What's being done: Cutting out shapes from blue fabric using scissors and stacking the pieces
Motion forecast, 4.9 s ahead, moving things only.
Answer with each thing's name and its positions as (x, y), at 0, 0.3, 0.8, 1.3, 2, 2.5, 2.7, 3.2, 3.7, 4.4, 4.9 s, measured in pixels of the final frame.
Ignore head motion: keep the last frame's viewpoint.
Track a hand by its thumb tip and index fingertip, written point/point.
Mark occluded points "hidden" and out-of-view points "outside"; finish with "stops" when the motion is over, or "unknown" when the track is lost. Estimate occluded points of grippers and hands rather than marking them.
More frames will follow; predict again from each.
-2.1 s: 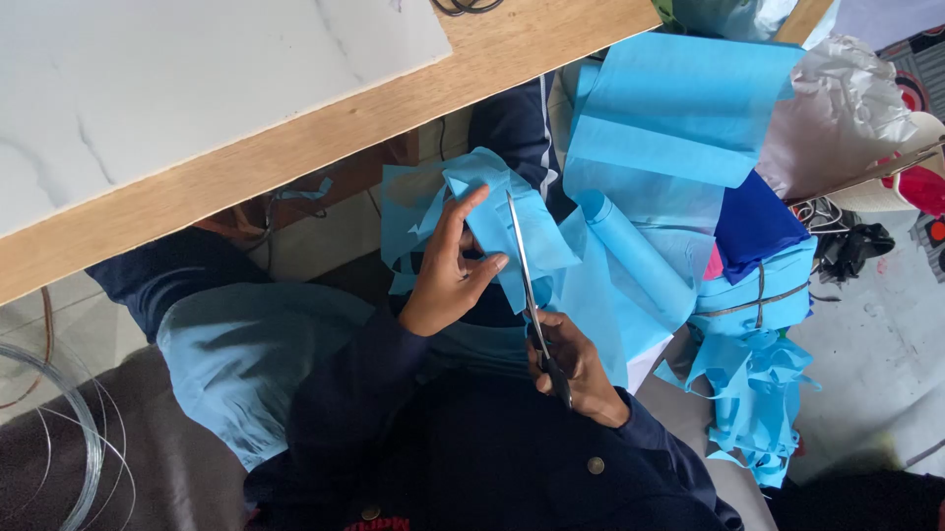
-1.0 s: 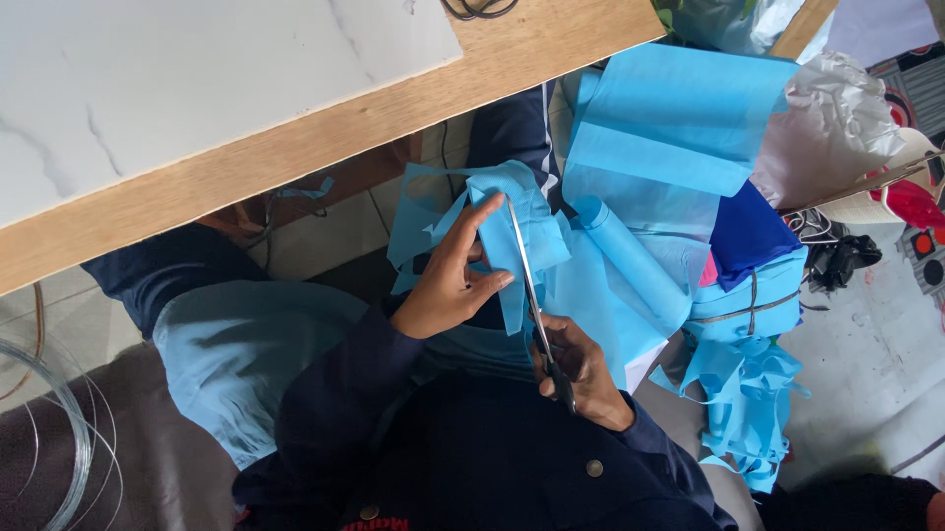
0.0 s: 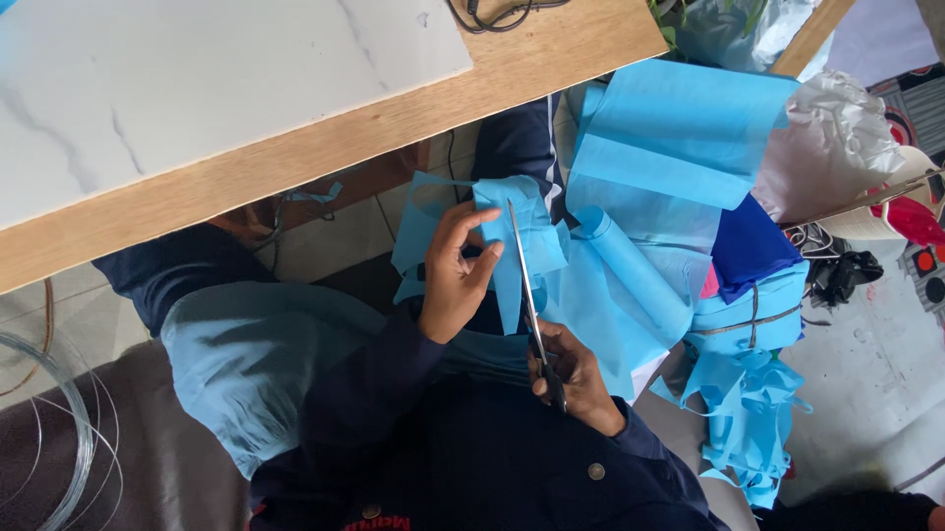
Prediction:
blue fabric petal with center crease: hidden hidden hidden hidden (506, 304) (502, 304) (499, 306) (495, 317) (485, 323) (478, 333) (471, 336)
left hand: (493, 241)/(493, 210) (490, 241)/(490, 218) (500, 254)/(500, 228) (500, 256)/(500, 228) (503, 277)/(510, 249) (500, 279)/(508, 246) (497, 278)/(507, 246) (498, 295)/(509, 259) (490, 296)/(505, 260) (487, 309)/(507, 274) (480, 313)/(499, 279)

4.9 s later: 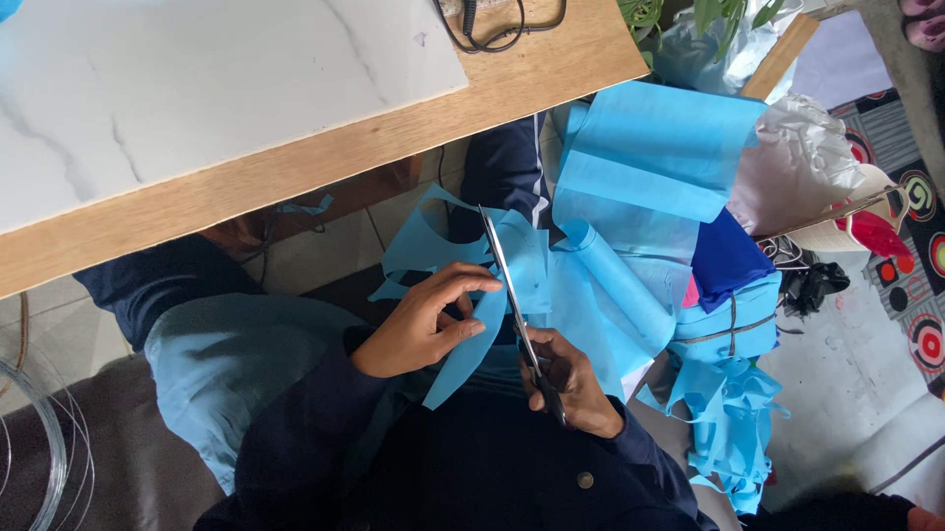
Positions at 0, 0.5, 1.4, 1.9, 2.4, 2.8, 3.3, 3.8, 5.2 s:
black-handled scissors: (523, 327) (520, 329) (516, 331) (605, 246) (598, 4) outside outside stops
blue fabric petal: hidden hidden hidden hidden hidden hidden hidden (391, 214) (356, 225)
blue fabric petal with center crease: (471, 342) (462, 351) (449, 359) (436, 333) (423, 244) (409, 232) (391, 237) (314, 256) (322, 253)
left hand: (479, 320)/(498, 286) (472, 328)/(496, 297) (465, 336)/(490, 305) (441, 313)/(454, 287) (415, 229)/(381, 211) (398, 207)/(384, 198) (368, 211)/(366, 206) (277, 232)/(273, 232) (331, 227)/(342, 219)
right hand: (526, 403)/(520, 335) (534, 406)/(518, 334) (533, 412)/(516, 339) (582, 307)/(605, 254) (591, 46)/(614, 9) (579, 32)/outside (450, 158)/(453, 162) (399, 204)/(405, 206) (359, 247)/(393, 263)

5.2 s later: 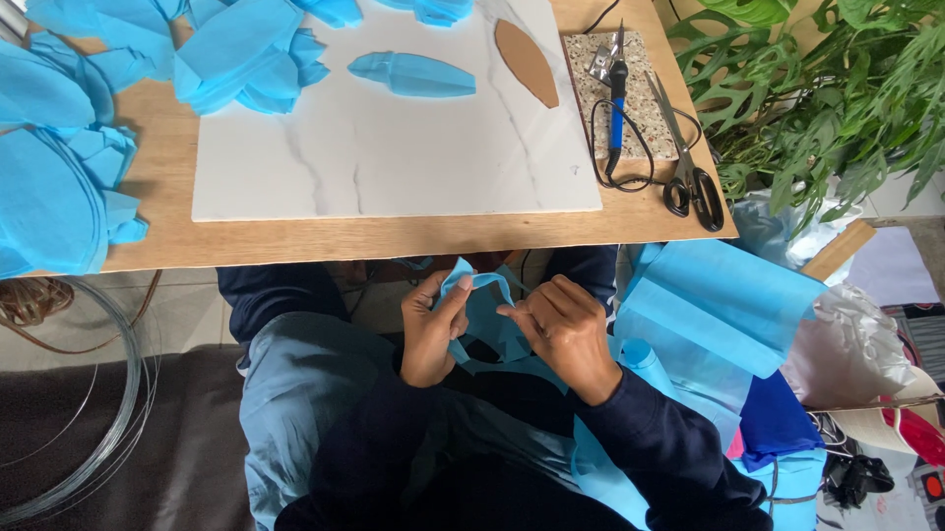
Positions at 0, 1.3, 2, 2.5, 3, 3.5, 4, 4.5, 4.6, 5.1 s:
blue fabric petal: (496, 283) (483, 288) (465, 157) (412, 58) (409, 66) (408, 65) (408, 63) (413, 68) (412, 65) (407, 59)
blue fabric petal with center crease: (452, 298) (408, 278) (358, 273) (382, 272) (382, 265) (365, 260) (394, 260) (354, 155) (396, 126) (396, 126)
left hand: (468, 279)/(474, 276) (422, 268)/(426, 263) (357, 259)/(380, 258) (386, 264)/(391, 251) (387, 258)/(388, 245) (360, 267)/(386, 243) (387, 254)/(419, 253) (375, 152)/(381, 147) (394, 138)/(400, 126) (422, 133)/(428, 117)
right hand: (505, 300)/(527, 319) (522, 290)/(529, 307) (517, 155)/(517, 162) (452, 50)/(462, 62) (441, 59)/(457, 68) (449, 67)/(462, 28) (481, 91)/(459, 77) (501, 94)/(460, 69) (503, 104)/(457, 72) (502, 107)/(457, 67)

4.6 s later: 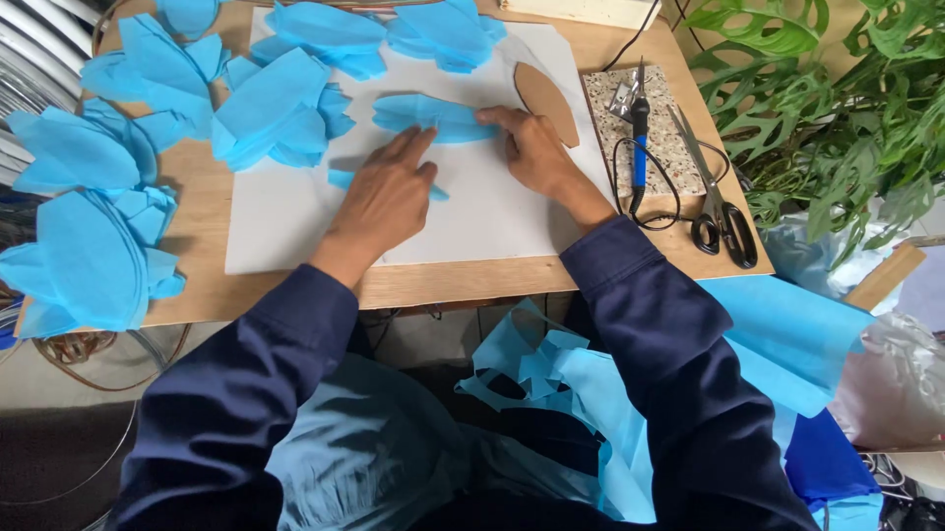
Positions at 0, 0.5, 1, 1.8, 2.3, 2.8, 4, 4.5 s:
left hand: (418, 186)/(424, 173) (445, 178)/(451, 163) (449, 184)/(455, 166) (449, 182)/(456, 164) (457, 161)/(457, 146) (444, 149)/(438, 137) (428, 147)/(424, 141) (429, 146)/(422, 127)
right hand: (525, 147)/(479, 118) (525, 150)/(479, 114) (518, 150)/(476, 107) (512, 155)/(466, 110) (503, 153)/(464, 120) (505, 150)/(465, 126) (508, 153)/(464, 140) (489, 142)/(467, 127)

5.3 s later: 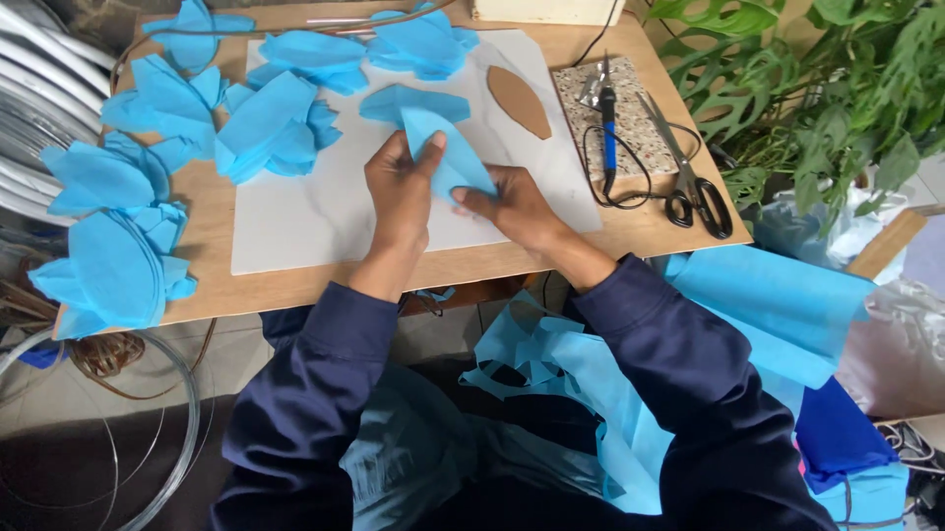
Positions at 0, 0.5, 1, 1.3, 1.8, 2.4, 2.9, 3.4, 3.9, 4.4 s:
black-handled scissors: (687, 174) (687, 174) (687, 174) (687, 174) (687, 174) (687, 174) (687, 174) (687, 174) (699, 192) (698, 186)
blue fabric sheet with cutouts: (579, 376) (579, 376) (579, 376) (611, 399) (589, 404) (671, 351) (685, 350) (649, 403) (639, 400) (631, 396)
blue fabric petal with center crease: (447, 158) (454, 175) (464, 201) stops
left hand: (436, 141)/(431, 151) (406, 158)/(396, 151) (539, 342)/(530, 309) (533, 332)/(535, 329) (443, 349)/(433, 343) (522, 350)/(507, 312) (588, 388)/(556, 329) (552, 391)/(563, 377) (559, 422)/(564, 387) (560, 414)/(572, 399)
right hand: (455, 193)/(455, 197) (506, 192)/(515, 212) (637, 384)/(640, 361) (650, 509)/(667, 431) outside/(644, 443) (812, 414)/(798, 364) (799, 449)/(785, 393) (747, 470)/(741, 401) (684, 209)/(714, 197) (695, 203)/(708, 178)

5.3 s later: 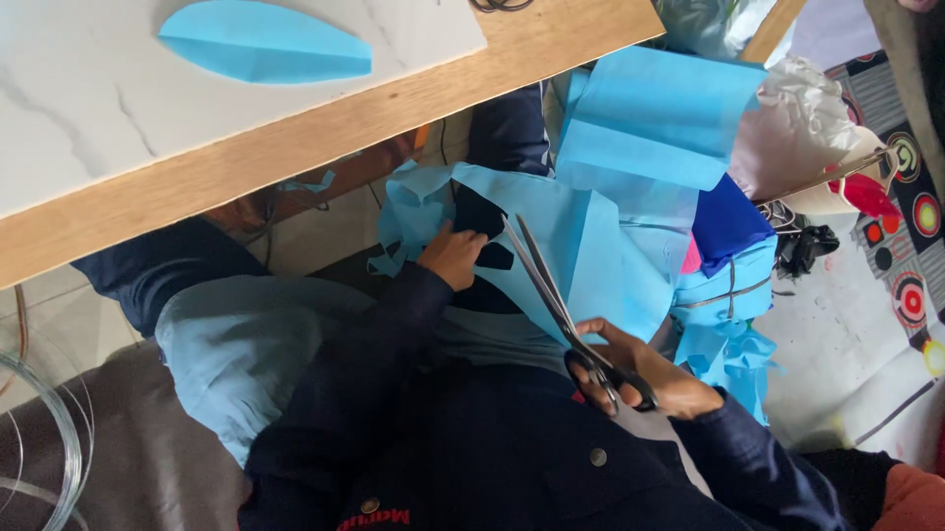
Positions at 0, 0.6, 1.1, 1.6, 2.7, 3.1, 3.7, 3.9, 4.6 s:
black-handled scissors: (573, 336) (593, 382) (618, 382) (619, 373) (620, 351) (619, 343) (604, 325) (602, 325) (601, 384)
blue fabric sheet with cutouts: (569, 251) (586, 259) (597, 257) (599, 260) (598, 256) (600, 243) (601, 241) (596, 244) (580, 257)
left hand: (468, 259)/(495, 235) (532, 229)/(530, 224) (538, 236)/(532, 231) (536, 236)/(529, 238) (539, 252)/(540, 250) (546, 260)/(544, 265) (547, 280)/(534, 281) (540, 271)/(530, 273) (494, 257)/(495, 248)
right hand: (636, 406)/(567, 336) (649, 406)/(597, 393) (674, 389)/(604, 383) (672, 386)/(608, 371) (658, 352)/(603, 381) (655, 342)/(598, 369) (634, 325)/(591, 340) (634, 325)/(593, 342) (633, 401)/(589, 401)

